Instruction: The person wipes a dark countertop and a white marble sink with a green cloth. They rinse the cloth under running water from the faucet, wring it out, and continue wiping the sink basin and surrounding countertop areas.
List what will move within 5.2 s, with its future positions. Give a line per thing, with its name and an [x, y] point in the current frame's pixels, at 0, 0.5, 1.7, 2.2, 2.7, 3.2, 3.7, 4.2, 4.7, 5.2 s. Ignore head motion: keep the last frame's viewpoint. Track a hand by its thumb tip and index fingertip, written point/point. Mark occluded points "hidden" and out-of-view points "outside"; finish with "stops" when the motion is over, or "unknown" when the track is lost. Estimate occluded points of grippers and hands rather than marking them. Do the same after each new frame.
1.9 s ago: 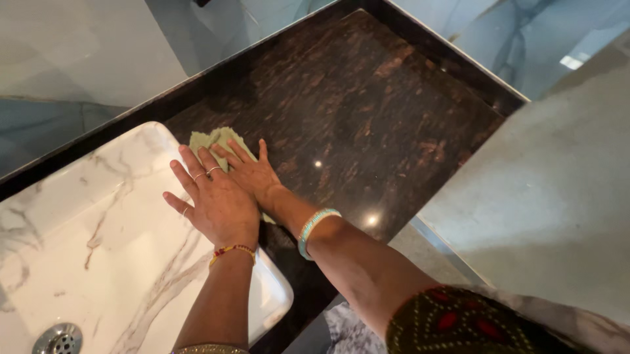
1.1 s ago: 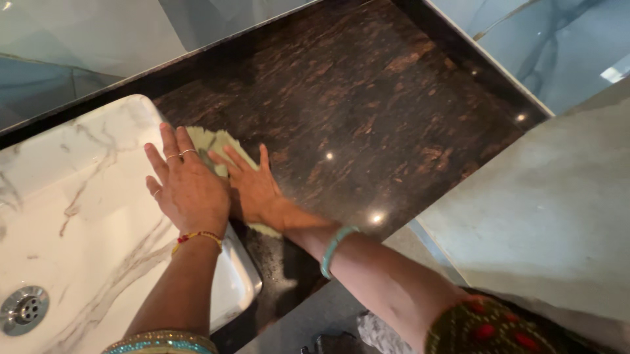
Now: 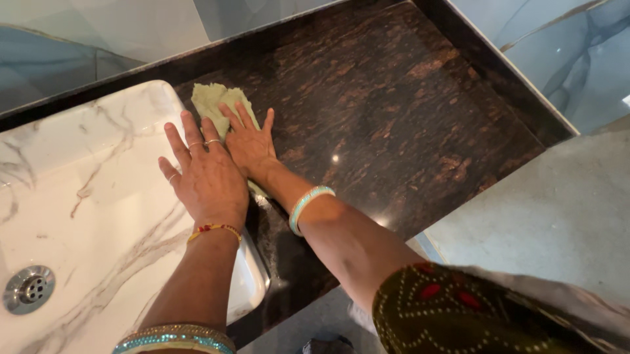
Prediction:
light green cloth: [226, 120] [274, 187] [290, 141] [316, 207] [294, 189] [264, 142] [272, 175] [273, 189] [245, 136] [269, 176]
left hand: [221, 156]/[204, 119] [221, 166]/[202, 117] [228, 170]/[207, 118] [229, 162]/[216, 115] [231, 149]/[218, 118] [229, 150]/[217, 122] [217, 151]/[212, 123] [210, 158]/[203, 126] [216, 153]/[209, 125] [212, 155]/[204, 123]
right hand: [223, 159]/[232, 143] [267, 221]/[293, 229] [256, 158]/[264, 135] [280, 228]/[276, 199] [260, 203]/[254, 177] [228, 166]/[222, 132] [260, 213]/[258, 197] [253, 217]/[247, 196] [222, 156]/[205, 127] [252, 203]/[245, 182]

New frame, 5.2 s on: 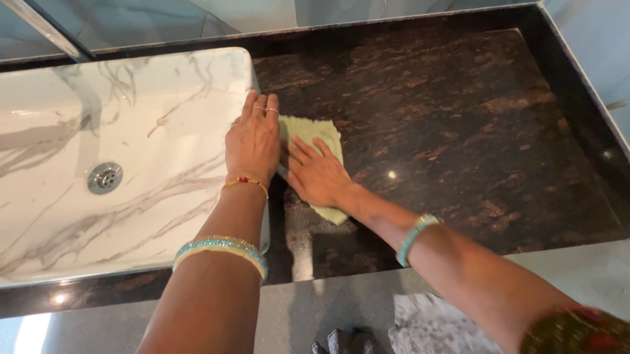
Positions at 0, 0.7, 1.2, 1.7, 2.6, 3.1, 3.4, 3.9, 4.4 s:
light green cloth: [313, 157] [314, 152] [310, 142] [310, 231] [273, 202] [273, 209] [267, 200] [288, 216] [265, 175]
left hand: [268, 124]/[270, 97] [274, 122]/[272, 92] [272, 119]/[273, 90] [244, 168]/[227, 139] [199, 236]/[176, 195] [203, 209]/[168, 189] [199, 214]/[168, 192] [187, 213]/[166, 194] [190, 216]/[170, 197]
right hand: [290, 175]/[291, 157] [283, 164]/[276, 135] [282, 165]/[280, 134] [301, 179]/[296, 199] [204, 197]/[237, 184] [206, 194]/[245, 204] [210, 234]/[237, 243] [243, 225]/[234, 162] [235, 150]/[257, 112]

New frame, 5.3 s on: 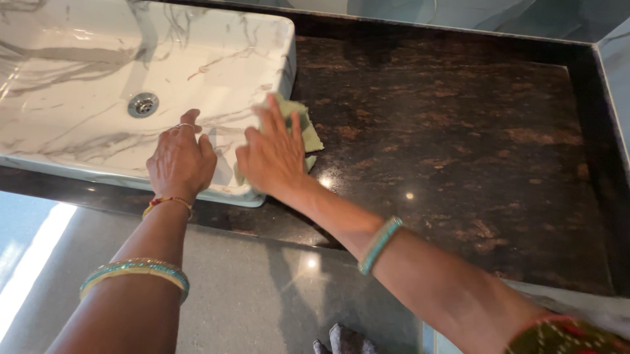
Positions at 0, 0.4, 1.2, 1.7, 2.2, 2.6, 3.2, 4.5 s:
light green cloth: [290, 133] [287, 159] [266, 163] [248, 166] [199, 172] [203, 155] [153, 65] [140, 40]
left hand: [205, 140]/[195, 112] [206, 133]/[197, 109] [178, 117]/[187, 109] [143, 128]/[109, 92] [90, 95]/[74, 85] [85, 74]/[84, 73] [96, 29]/[88, 13] [101, 14]/[117, 3]
right hand: [247, 150]/[257, 151] [217, 182]/[233, 179] [190, 181]/[195, 182] [147, 165]/[150, 164] [148, 142]/[149, 143] [169, 90]/[171, 92] [152, 9]/[141, 9] outside

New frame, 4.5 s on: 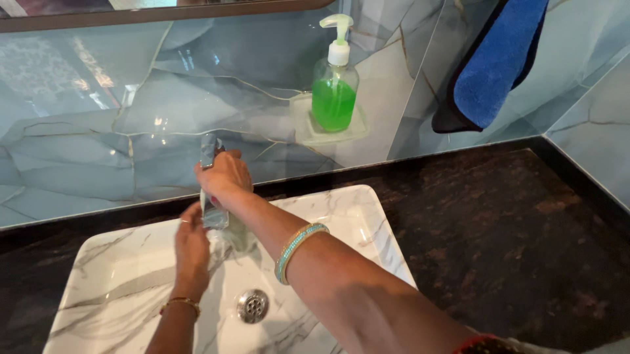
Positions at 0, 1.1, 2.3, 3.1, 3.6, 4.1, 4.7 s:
light green cloth: [232, 228] [221, 230] [213, 186] [210, 167] [213, 170] [220, 167] [219, 205]
left hand: [197, 215]/[205, 201] [215, 236]/[242, 233] [203, 206]/[214, 221] [200, 172]/[191, 172] [206, 175]/[206, 168] [205, 171]/[225, 182] [183, 170]/[189, 185]
right hand: [195, 164]/[231, 162] [221, 153]/[259, 141] [219, 192]/[200, 167] [230, 161]/[242, 153] [221, 167]/[246, 161] [210, 170]/[239, 167] [246, 177]/[242, 199]

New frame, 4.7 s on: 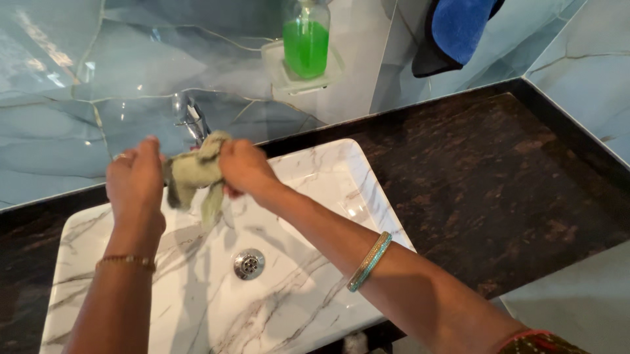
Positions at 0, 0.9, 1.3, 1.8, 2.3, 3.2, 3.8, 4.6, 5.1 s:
light green cloth: [198, 175] [198, 149] [240, 201] [238, 183] [235, 196] [231, 173] [236, 188] [232, 171] [223, 194]
left hand: [150, 140]/[161, 157] [166, 102]/[182, 126] [175, 110]/[192, 144] [180, 101]/[172, 128] [183, 105]/[174, 133] [173, 105]/[167, 128] [171, 110]/[170, 130] [196, 104]/[176, 119] [194, 105]/[171, 121]
right hand: [224, 142]/[222, 167] [196, 114]/[188, 133] [217, 163]/[222, 167] [204, 124]/[186, 141] [212, 170]/[216, 186] [227, 151]/[215, 133] [214, 186]/[206, 180] [221, 151]/[212, 160] [208, 167]/[193, 184]

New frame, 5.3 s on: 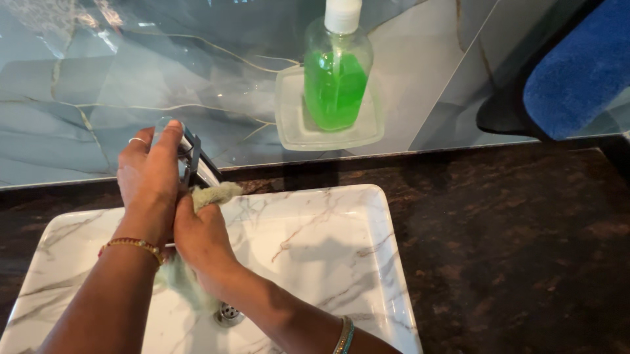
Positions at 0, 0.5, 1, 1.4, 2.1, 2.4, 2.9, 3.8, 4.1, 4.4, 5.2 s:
light green cloth: [195, 241] [204, 273] [229, 195] [249, 241] [278, 279] [248, 256] [215, 269] [151, 347] [86, 348] outside outside
left hand: [174, 123]/[149, 128] [165, 122]/[140, 129] [174, 122]/[147, 128] [172, 127]/[147, 129] [216, 274]/[218, 234] [189, 301]/[144, 261] [134, 338]/[89, 310] outside outside outside outside
right hand: [183, 193]/[165, 222] [181, 210]/[181, 260] [227, 227]/[220, 185] [246, 275]/[234, 240] [268, 322]/[264, 263] [228, 301]/[223, 247] [167, 315]/[167, 269] outside outside outside outside

